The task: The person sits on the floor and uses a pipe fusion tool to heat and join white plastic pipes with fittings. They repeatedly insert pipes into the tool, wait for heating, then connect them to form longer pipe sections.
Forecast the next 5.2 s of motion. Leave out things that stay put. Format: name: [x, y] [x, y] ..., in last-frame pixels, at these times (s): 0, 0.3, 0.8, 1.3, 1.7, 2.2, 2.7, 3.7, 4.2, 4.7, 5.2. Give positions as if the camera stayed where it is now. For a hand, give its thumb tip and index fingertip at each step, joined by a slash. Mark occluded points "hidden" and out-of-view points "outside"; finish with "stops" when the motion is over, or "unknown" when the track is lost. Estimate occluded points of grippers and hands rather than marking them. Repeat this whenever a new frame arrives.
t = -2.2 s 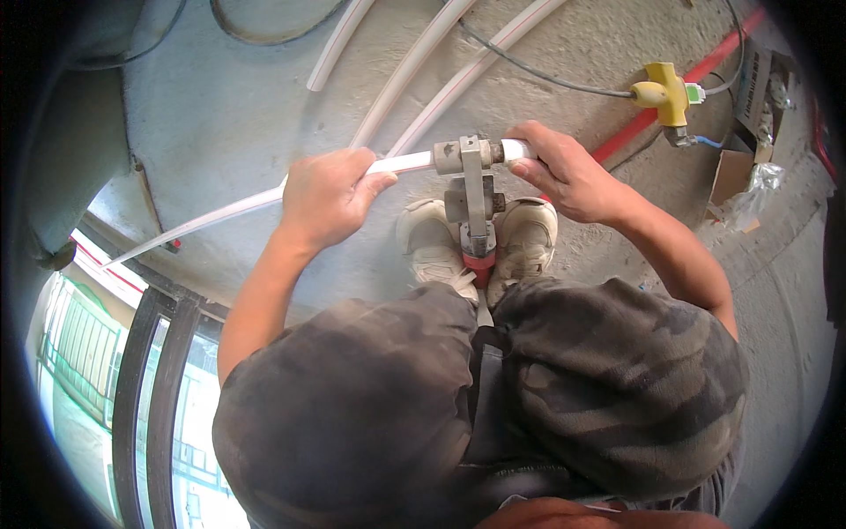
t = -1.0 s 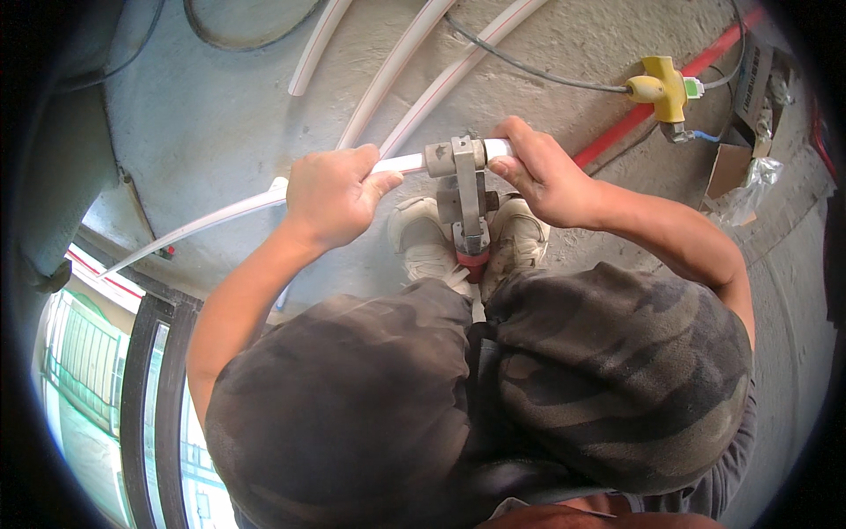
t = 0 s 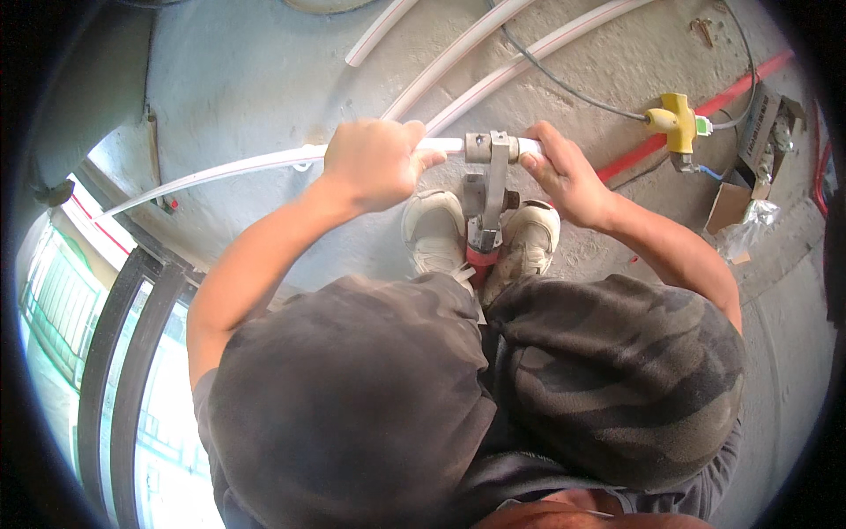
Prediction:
white plastic pipe with red stripe: [293, 156] [288, 156] [273, 153] [270, 157] [268, 158] [274, 158] [277, 155] [302, 201] [308, 234] [313, 228] [318, 224]
white plastic pipe coupling: [529, 148] [528, 136] [531, 123] [534, 133] [535, 136] [535, 138] [536, 141] [623, 205] [595, 242] [591, 249] [588, 248]
left hand: [440, 157]/[403, 156] [443, 145]/[405, 143] [447, 133]/[410, 128] [449, 144]/[412, 139] [450, 147]/[411, 144] [439, 150]/[410, 143] [438, 148]/[408, 144] [472, 206]/[458, 175] [493, 246]/[474, 210] [488, 245]/[460, 231] [482, 243]/[472, 226]
right hand: [517, 157]/[528, 149] [519, 139]/[522, 140] [522, 123]/[525, 133] [527, 139]/[531, 137] [528, 143]/[532, 141] [529, 142]/[531, 144] [532, 148]/[531, 150] [611, 226]/[613, 178] [577, 266]/[583, 211] [568, 268]/[582, 220] [559, 265]/[576, 213]

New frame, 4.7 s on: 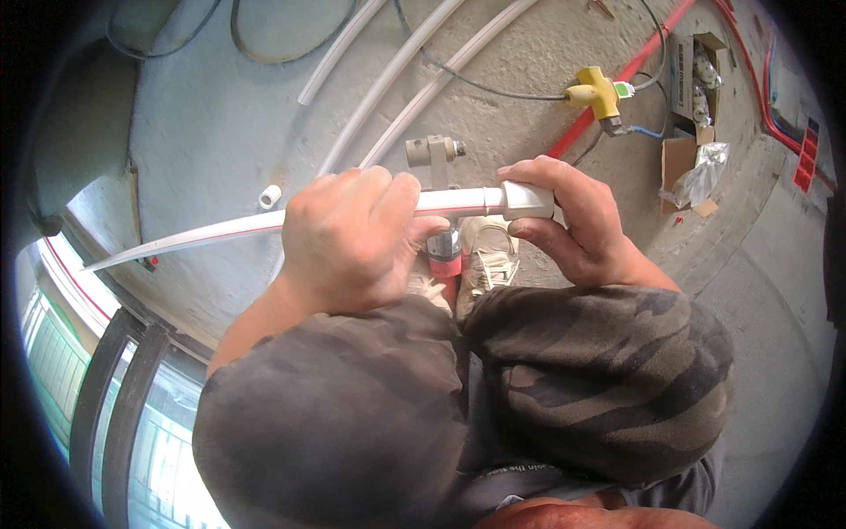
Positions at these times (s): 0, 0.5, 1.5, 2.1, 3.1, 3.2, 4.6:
white plastic pipe with red stripe: [271, 222] [276, 223] [279, 225] [295, 235] [301, 235] [301, 235] [159, 319]
white plastic pipe coupling: [527, 201] [523, 200] [523, 199] [539, 215] [526, 224] [526, 224] [220, 329]
left hand: [431, 223]/[400, 209] [427, 226]/[409, 203] [438, 229]/[416, 217] [445, 239]/[442, 197] [441, 247]/[440, 212] [441, 248]/[440, 214] [200, 352]/[176, 276]
right hand: [512, 228]/[509, 174] [503, 227]/[500, 168] [500, 223]/[496, 171] [632, 102]/[500, 60] [515, 110]/[454, 132] [511, 111]/[452, 135] [470, 245]/[439, 166]

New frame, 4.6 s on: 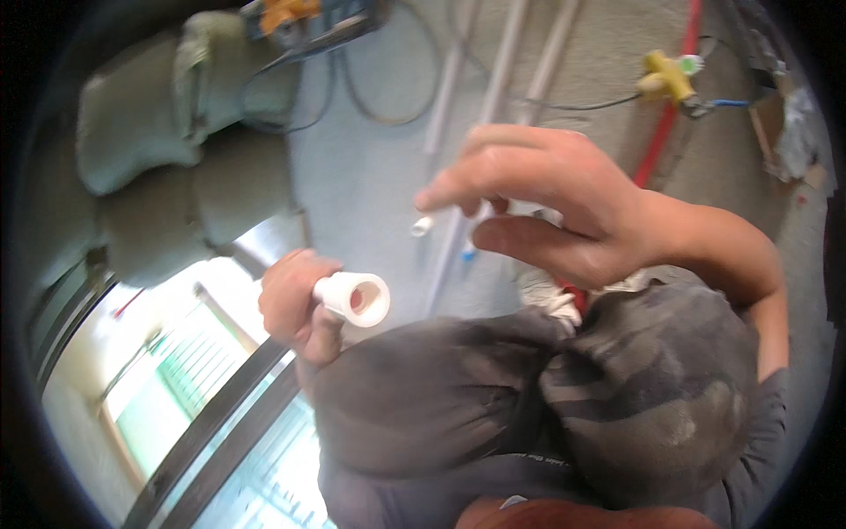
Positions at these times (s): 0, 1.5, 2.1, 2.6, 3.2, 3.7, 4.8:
white plastic pipe with red stripe: [321, 290] [301, 304] [370, 294] [372, 276] [454, 216] [475, 210] [497, 223]
white plastic pipe coupling: [358, 299] [509, 182] [620, 197] [609, 178] [651, 139] [653, 117] [663, 137]
left hand: [341, 303]/[336, 272] [490, 211]/[452, 214] [550, 225]/[526, 224] [554, 210]/[525, 197] [459, 219]/[438, 217] [457, 207]/[442, 215] [469, 218]/[451, 232]
right hand: [484, 241]/[435, 200] [561, 253]/[523, 194] [571, 87]/[530, 124] [555, 96]/[528, 119] [647, 154]/[646, 123] [633, 122]/[643, 103] [596, 42]/[570, 100]

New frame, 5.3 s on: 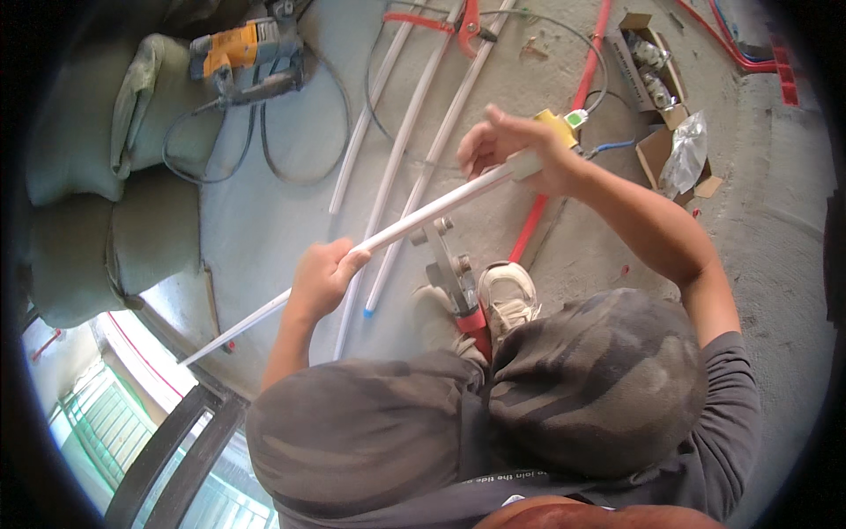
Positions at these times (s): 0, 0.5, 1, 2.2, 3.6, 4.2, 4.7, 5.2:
white plastic pipe with red stripe: [354, 254] [272, 214] [234, 208] stops
white plastic pipe coupling: [525, 164] [352, 132] [328, 101] stops
white plastic pipe with red stripe: [394, 161] [394, 161] [384, 186] [245, 166] [130, 323] [216, 257] [273, 282] [291, 288]
left hand: [368, 252]/[348, 269] [279, 218]/[265, 220] [371, 227]/[370, 216] [178, 265]/[173, 267] unknown
right hand: [492, 108]/[468, 166] [473, 106]/[480, 104] [425, 144]/[408, 129] outside [396, 186]/[410, 165] [491, 94]/[507, 87] [432, 185]/[423, 171] [430, 170]/[427, 163]

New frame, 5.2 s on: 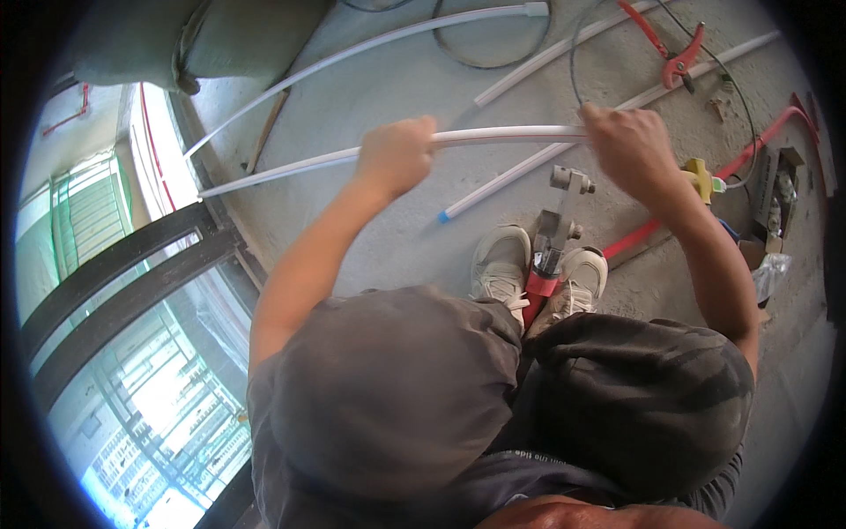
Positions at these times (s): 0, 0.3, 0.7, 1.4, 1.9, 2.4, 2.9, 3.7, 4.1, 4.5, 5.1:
white plastic pipe with red stripe: [397, 145] [380, 165] [449, 150] [354, 147] [407, 141] [366, 142] [383, 153] [417, 157] stops
white plastic pipe coupling: hidden hidden hidden [670, 199] [622, 389] [632, 234] [614, 215] [587, 212] [581, 218] [579, 221] [574, 226]
left hand: [431, 158]/[421, 142] [416, 172]/[409, 161] [476, 165]/[485, 147] [446, 159]/[423, 150] [454, 158]/[444, 148] [459, 159]/[444, 155] [447, 165]/[435, 160] [482, 179]/[478, 172] [489, 186]/[470, 179] [493, 190]/[472, 180] [497, 188]/[475, 183]
right hand: [600, 132]/[602, 124] [643, 152]/[648, 138] [535, 196]/[508, 159] [688, 204]/[670, 182] [699, 392]/[657, 350] [639, 223]/[624, 222] [621, 214]/[608, 205] [595, 202]/[586, 198] [591, 201]/[584, 200] [587, 200]/[585, 200] [588, 221]/[590, 211]

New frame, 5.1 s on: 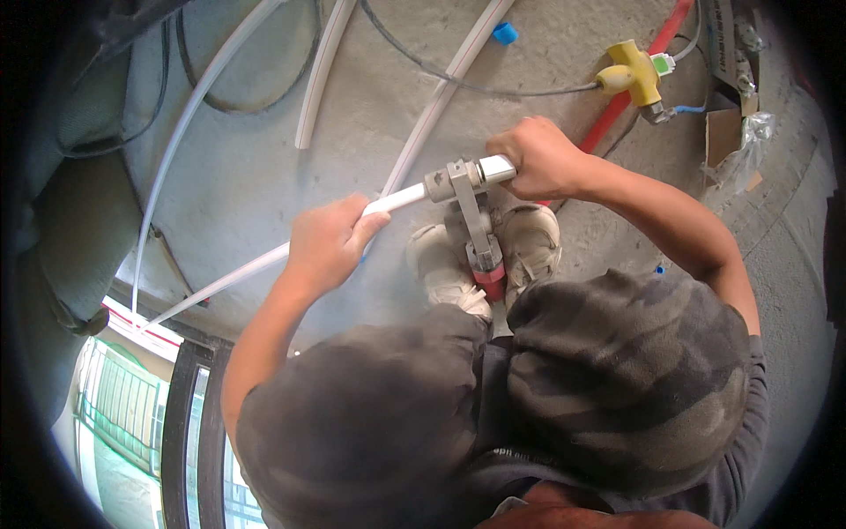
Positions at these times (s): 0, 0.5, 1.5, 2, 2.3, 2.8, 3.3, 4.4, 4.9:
white plastic pipe with red stripe: [291, 247] [291, 258] [293, 246] [282, 244] [276, 244] [267, 237] [275, 242] [289, 240] [254, 259]
white plastic pipe coupling: [497, 168] [497, 181] [505, 171] [500, 147] [486, 130] [487, 114] [510, 139] [501, 162] [508, 162]
left hand: [384, 217]/[361, 222] [388, 227]/[363, 235] [406, 212]/[374, 222] [410, 196]/[377, 202] [402, 183]/[368, 191] [403, 170]/[369, 174] [415, 190]/[381, 196] [411, 202]/[375, 210] [333, 216]/[316, 220]
right hand: [507, 175]/[504, 162] [500, 190]/[500, 188] [503, 187]/[495, 182] [489, 172]/[492, 164] [482, 157]/[487, 143] [483, 144]/[487, 130] [493, 166]/[495, 158] [491, 180]/[485, 157] [505, 178]/[495, 157]

